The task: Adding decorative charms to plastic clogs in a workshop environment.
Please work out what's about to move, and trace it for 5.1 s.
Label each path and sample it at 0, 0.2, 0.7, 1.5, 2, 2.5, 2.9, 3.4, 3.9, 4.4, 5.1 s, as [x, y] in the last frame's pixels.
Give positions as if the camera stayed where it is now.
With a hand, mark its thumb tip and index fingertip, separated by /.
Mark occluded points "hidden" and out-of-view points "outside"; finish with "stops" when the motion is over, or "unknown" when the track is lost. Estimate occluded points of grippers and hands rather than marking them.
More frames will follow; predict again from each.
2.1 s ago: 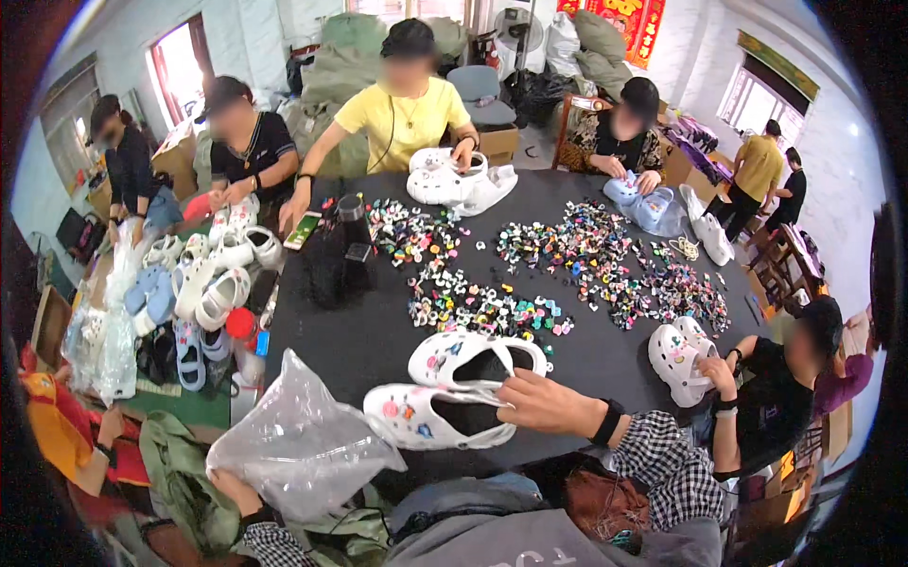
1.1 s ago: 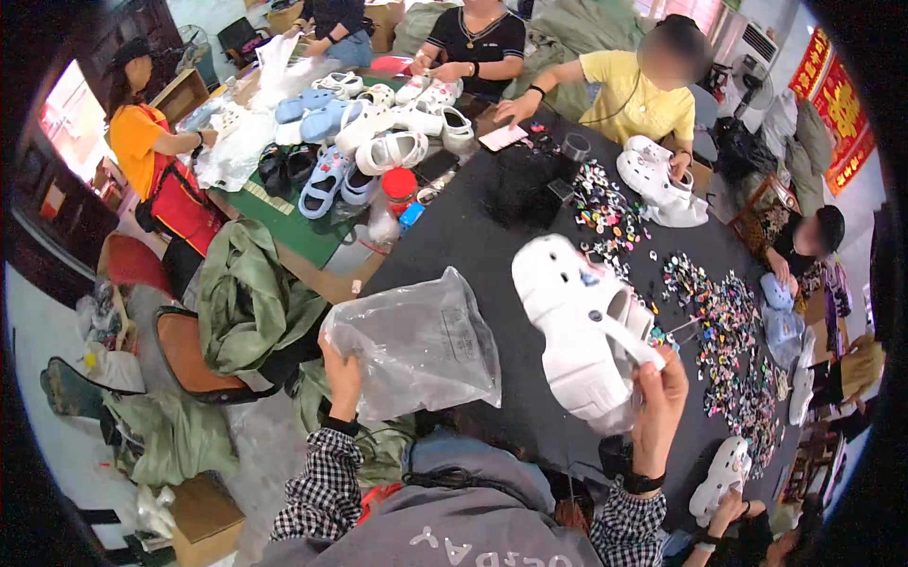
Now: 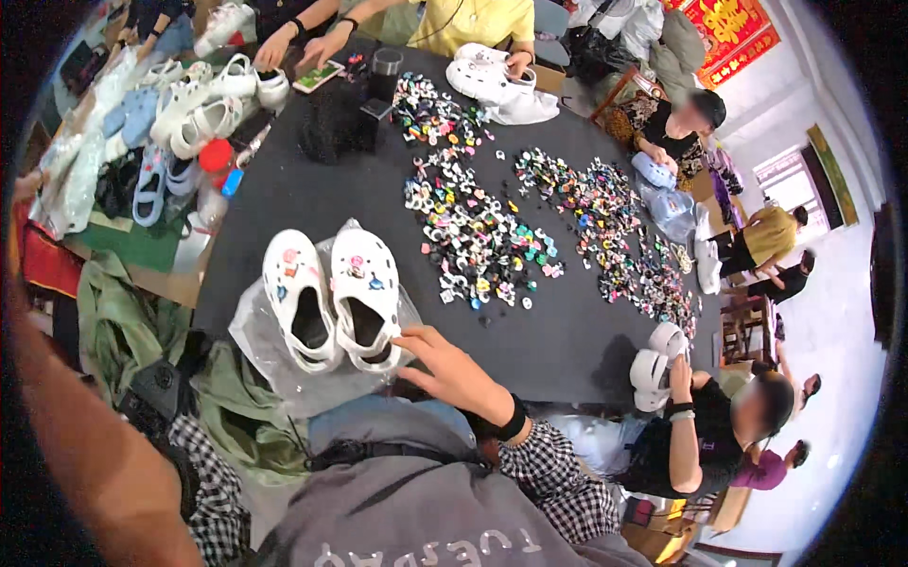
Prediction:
white clog with charms: [301, 299] [301, 299] [301, 299] [301, 299] [304, 287] [334, 274] [341, 274] [336, 272] [338, 271] [330, 277] [334, 280]
white clog with charms: [366, 298] [377, 291] [377, 291] [377, 291] [372, 289] [395, 290] [408, 282] [404, 276] [406, 284] [413, 297] [399, 290]
left hand: [131, 347]/[110, 265] [206, 356]/[185, 286] [240, 351]/[229, 303] [239, 319]/[226, 229] [350, 327]/[331, 303] [374, 320]/[356, 282] [373, 325]/[357, 289] [377, 326]/[351, 284] [369, 316]/[354, 289] [357, 298]/[349, 282] [370, 302]/[360, 299]
right hand: [405, 373]/[398, 340] [431, 380]/[425, 352] [453, 364]/[448, 336] [427, 353]/[424, 333] [380, 324]/[410, 286] [411, 334]/[428, 305] [413, 339]/[435, 306] [407, 333]/[430, 306] [398, 342]/[424, 313] [385, 339]/[408, 313] [392, 341]/[414, 313]

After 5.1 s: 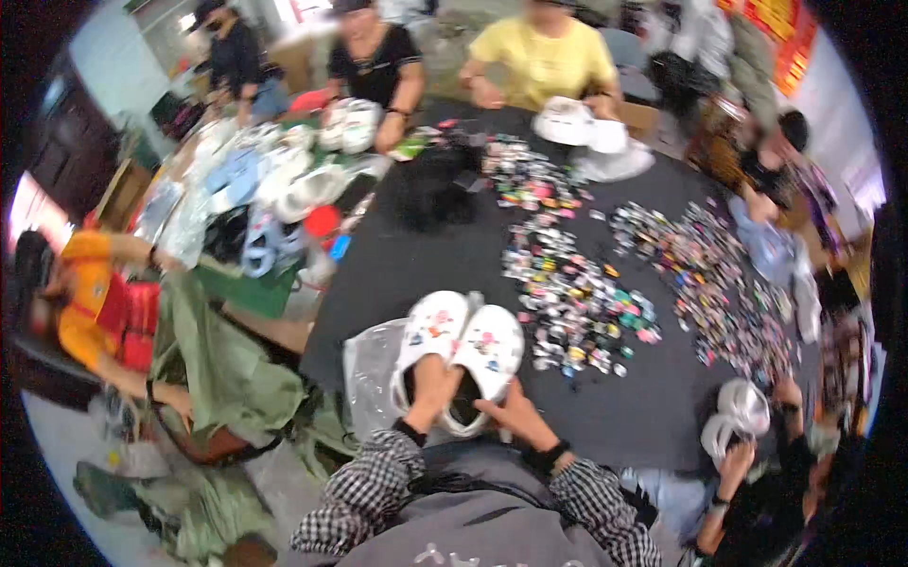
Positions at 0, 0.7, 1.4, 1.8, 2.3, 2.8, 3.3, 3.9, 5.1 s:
white clog with charms: [482, 367] [402, 393] [417, 404] [421, 407] [417, 407] [410, 406] [403, 405] [421, 410] [408, 408]
left hand: [463, 366]/[454, 362] [480, 362]/[469, 356] [478, 358]/[466, 352] [477, 360]/[466, 350] [478, 357]/[466, 348] [482, 360]/[471, 353] [481, 359]/[468, 356] [475, 359]/[464, 352] [475, 372]/[464, 349]
right hand: [480, 404]/[506, 377] [506, 395]/[514, 373] [502, 393]/[513, 367] [504, 391]/[514, 368] [504, 390]/[513, 369] [505, 395]/[527, 359] [500, 379]/[495, 346] stops

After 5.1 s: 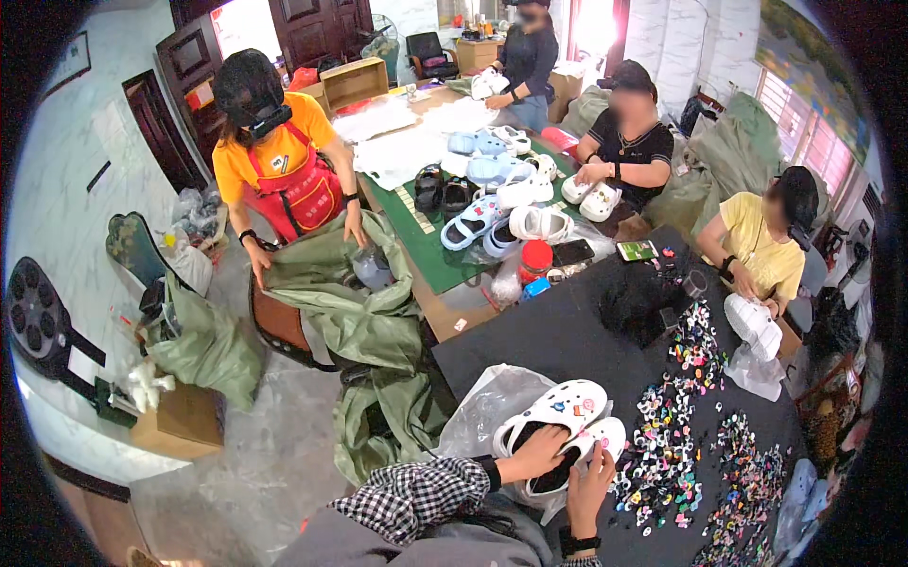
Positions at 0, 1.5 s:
left hand: [562, 457]/[570, 434] [541, 464]/[550, 451]
right hand: [574, 473]/[601, 445] [578, 489]/[589, 473]

